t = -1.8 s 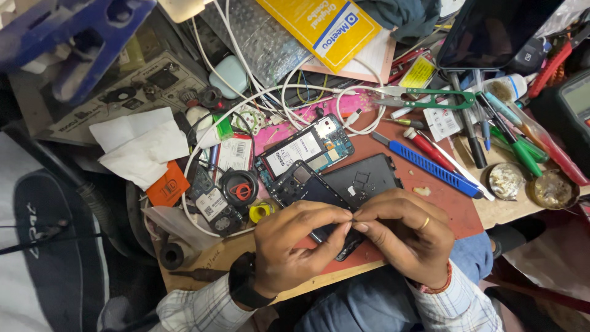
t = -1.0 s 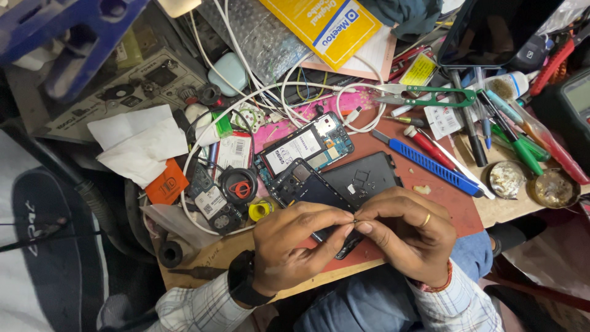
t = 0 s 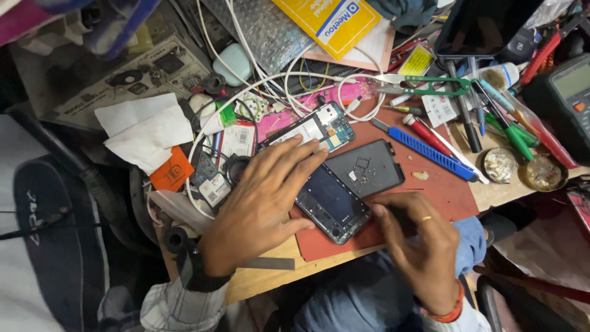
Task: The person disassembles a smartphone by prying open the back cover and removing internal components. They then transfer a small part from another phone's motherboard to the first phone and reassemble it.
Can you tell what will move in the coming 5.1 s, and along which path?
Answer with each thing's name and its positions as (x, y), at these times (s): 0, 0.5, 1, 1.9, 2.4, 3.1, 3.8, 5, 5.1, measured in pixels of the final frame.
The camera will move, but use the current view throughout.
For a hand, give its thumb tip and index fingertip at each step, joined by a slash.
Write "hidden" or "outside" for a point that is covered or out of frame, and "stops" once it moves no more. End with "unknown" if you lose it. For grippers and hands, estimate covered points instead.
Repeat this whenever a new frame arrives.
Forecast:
black smartphone mid-frame: (323, 196) (327, 202) (309, 220) (337, 239) (339, 238) stops
left hand: (314, 226)/(322, 149) (303, 218)/(319, 149) (294, 250)/(306, 181) (326, 273)/(326, 205) (323, 280)/(325, 206) (322, 279)/(324, 203) (324, 278)/(324, 203) (322, 272)/(323, 198) (322, 271)/(322, 199)
right hand: (380, 209)/(385, 201) (396, 220)/(399, 207) (426, 193)/(425, 178) (427, 196)/(431, 190) (343, 257)/(342, 236) (332, 249)/(331, 232) (334, 246)/(333, 228) (345, 238)/(339, 217) (345, 238)/(339, 218)

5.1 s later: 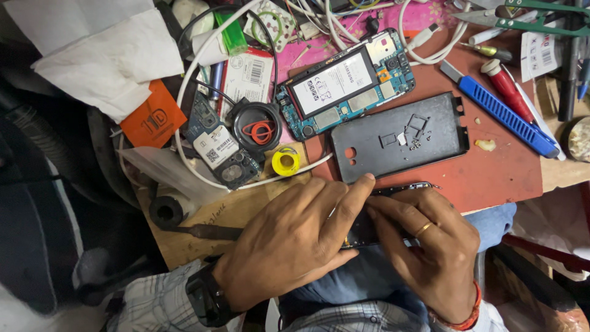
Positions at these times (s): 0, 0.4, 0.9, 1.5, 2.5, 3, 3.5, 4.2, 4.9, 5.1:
thin metal needle: hidden hidden hidden hidden (435, 182) (472, 176) (482, 170) stops
left hand: (347, 255)/(368, 176) (347, 254)/(369, 174) (348, 255)/(368, 175) (349, 256)/(362, 187) (350, 259)/(350, 199) (351, 257)/(349, 206) (347, 256)/(343, 201) (345, 253)/(344, 207) (348, 238)/(359, 203) (347, 233)/(361, 201)
right hand: (378, 218)/(377, 196) (378, 218)/(375, 197) (372, 217)/(373, 198) (383, 218)/(378, 197) (445, 198)/(454, 182) (498, 190)/(502, 171) (448, 196)/(456, 182) (388, 204)/(400, 191) (374, 219)/(382, 215) (376, 222)/(381, 215)

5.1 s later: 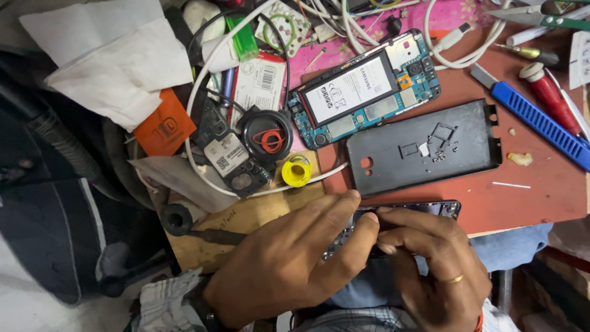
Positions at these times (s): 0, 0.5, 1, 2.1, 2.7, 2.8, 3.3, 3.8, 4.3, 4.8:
black smartphone mid-frame: (391, 231) (391, 230) (391, 230) (390, 229) (382, 229) (380, 228) (382, 230) (387, 229) (399, 232) (404, 224)
thin metal needle: (512, 185) (512, 185) (512, 185) (512, 185) (512, 185) (512, 185) (512, 185) (512, 185) (500, 192) hidden
left hand: (357, 247)/(372, 217) (359, 244)/(371, 216) (357, 244)/(368, 216) (358, 247)/(367, 216) (355, 252)/(366, 219) (358, 250)/(368, 219) (357, 252)/(366, 225) (360, 250)/(369, 220) (379, 263)/(373, 218) (383, 275)/(369, 214)
right hand: (389, 233)/(395, 228) (378, 240)/(387, 236) (384, 245)/(393, 240) (399, 219)/(406, 218) (381, 212)/(387, 201) (383, 211)/(389, 200) (398, 215)/(409, 201) (518, 205)/(528, 198) (529, 200)/(538, 203) (524, 206)/(529, 195)

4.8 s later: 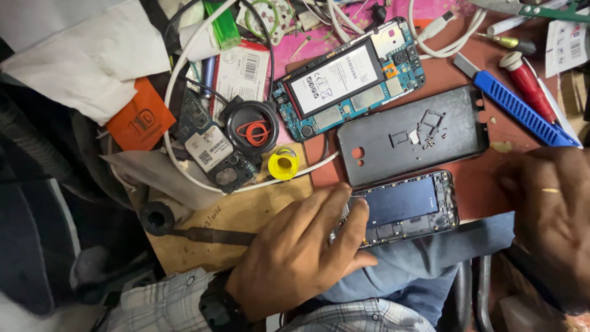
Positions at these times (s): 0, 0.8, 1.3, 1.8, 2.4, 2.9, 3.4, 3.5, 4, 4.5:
left hand: (374, 263)/(359, 202) (359, 259)/(350, 203) (361, 257)/(351, 203) (361, 260)/(352, 205) (358, 260)/(350, 204) (356, 261)/(347, 203) (359, 258)/(348, 205) (360, 260)/(348, 205) (358, 260)/(347, 204) (356, 262)/(348, 204)
right hand: (505, 190)/(510, 179) (394, 247)/(372, 210) (389, 246)/(366, 215) (386, 244)/(367, 211) (403, 226)/(417, 212) (393, 220)/(408, 209) (392, 216)/(410, 208) (388, 214)/(412, 204) (390, 209)/(401, 197) (389, 212)/(400, 200)

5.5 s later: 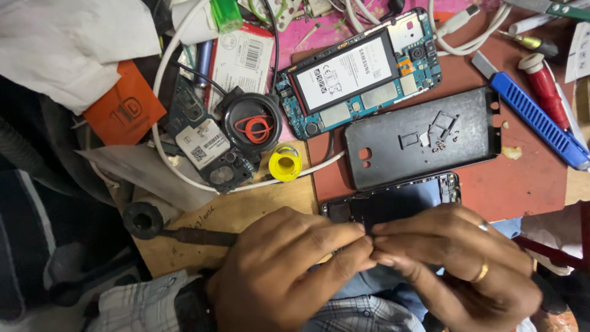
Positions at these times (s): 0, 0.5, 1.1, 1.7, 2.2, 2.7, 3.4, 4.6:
thin metal needle: (364, 206) (358, 209) (359, 209) (361, 212) (363, 212) (379, 218) (376, 204) (370, 207)
left hand: (366, 269)/(362, 243) (346, 220)/(336, 207) (347, 220)/(336, 209) (345, 222)/(338, 208) (340, 227)/(340, 205) (354, 231)/(347, 209) (349, 229)/(349, 202) (358, 270)/(349, 210)
right hand: (380, 253)/(387, 230) (381, 210)/(387, 190) (375, 207)/(382, 193) (378, 207)/(383, 189) (395, 213)/(397, 192) (400, 229)/(404, 213) (400, 224)/(400, 197) (389, 229)/(394, 200)

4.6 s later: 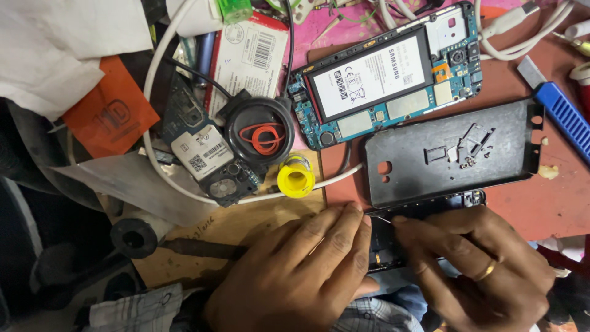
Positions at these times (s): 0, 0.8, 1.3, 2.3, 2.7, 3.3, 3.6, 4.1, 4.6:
right hand: (403, 243)/(411, 214) (399, 240)/(411, 208) (407, 238)/(415, 208) (413, 236)/(421, 211) (409, 240)/(415, 210) (400, 235)/(408, 220) (405, 236)/(408, 221) stops

